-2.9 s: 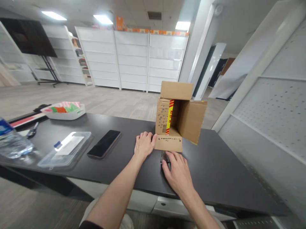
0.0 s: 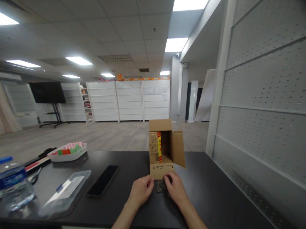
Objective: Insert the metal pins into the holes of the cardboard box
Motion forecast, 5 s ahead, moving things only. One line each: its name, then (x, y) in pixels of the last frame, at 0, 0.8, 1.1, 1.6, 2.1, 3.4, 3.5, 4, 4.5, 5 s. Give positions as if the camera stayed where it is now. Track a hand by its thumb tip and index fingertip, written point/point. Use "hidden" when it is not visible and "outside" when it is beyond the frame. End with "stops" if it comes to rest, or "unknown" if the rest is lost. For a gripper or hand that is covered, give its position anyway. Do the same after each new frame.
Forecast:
metal pin: hidden hidden hidden hidden hidden hidden hidden hidden (156, 179) (152, 166)
left hand: (152, 180)/(150, 186) (152, 180)/(152, 185) (152, 181)/(153, 186) (157, 193)/(159, 185) (157, 194)/(160, 185) (158, 192)/(160, 185) (158, 193)/(160, 185) (158, 188)/(161, 184) (155, 182)/(158, 181) (150, 166)/(152, 165)

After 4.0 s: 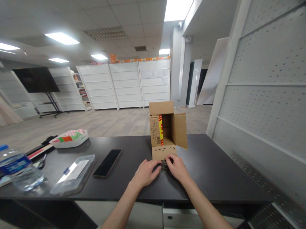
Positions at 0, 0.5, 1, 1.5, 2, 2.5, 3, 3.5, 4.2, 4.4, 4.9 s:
metal pin: hidden (158, 160) (154, 149) (155, 148) (155, 148) (156, 149) (157, 148) (157, 148) (158, 148) (158, 148) hidden
left hand: (160, 168)/(163, 164) (157, 162)/(160, 162) (152, 149)/(153, 148) (152, 146)/(154, 146) (153, 148)/(154, 147) (153, 148)/(155, 148) (156, 149)/(157, 148) (157, 149)/(158, 149) (157, 151)/(158, 150) stops

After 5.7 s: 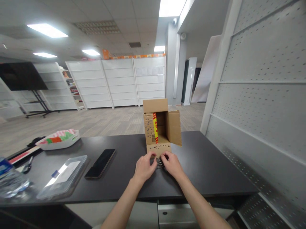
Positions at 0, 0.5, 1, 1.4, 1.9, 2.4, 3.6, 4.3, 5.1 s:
metal pin: hidden hidden hidden hidden hidden hidden (150, 157) (151, 146) (151, 146)
left hand: (155, 160)/(156, 156) (156, 170)/(156, 162) (156, 170)/(156, 163) (156, 170)/(156, 163) (156, 170)/(157, 163) (156, 169)/(158, 164) (148, 156)/(151, 156) (147, 143)/(149, 143) (148, 146)/(149, 144)

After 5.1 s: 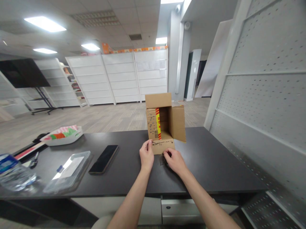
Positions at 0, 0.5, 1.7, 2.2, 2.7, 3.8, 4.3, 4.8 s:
left hand: (151, 142)/(152, 140) (152, 142)/(153, 141) (156, 144)/(157, 143) (156, 144)/(156, 143) (158, 147)/(158, 145) (161, 166)/(160, 157) (160, 165)/(160, 157) (161, 164)/(162, 159)

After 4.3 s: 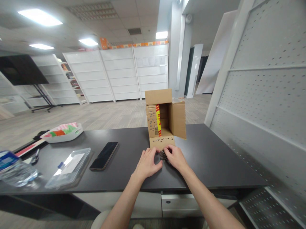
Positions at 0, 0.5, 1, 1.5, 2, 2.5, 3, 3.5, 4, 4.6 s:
metal pin: hidden hidden hidden hidden hidden hidden (153, 147) (154, 138) (156, 137) (158, 138)
left hand: (160, 162)/(160, 154) (162, 161)/(162, 155) (160, 155)/(162, 154) (159, 153)/(162, 154) (160, 154)/(161, 155) (159, 153)/(161, 154) (152, 147)/(156, 146) (151, 138)/(155, 138) (153, 136)/(157, 137) (155, 138)/(159, 139)

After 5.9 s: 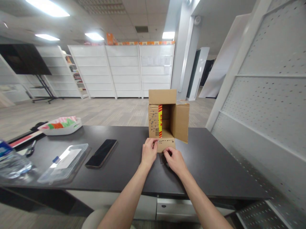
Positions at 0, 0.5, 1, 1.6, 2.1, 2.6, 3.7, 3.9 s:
left hand: (156, 143)/(159, 140) (157, 147)/(160, 144) (161, 161)/(162, 155) (161, 163)/(161, 156) (162, 163)/(162, 156) (163, 158)/(164, 157) (156, 139)/(159, 138) (156, 138)/(159, 138)

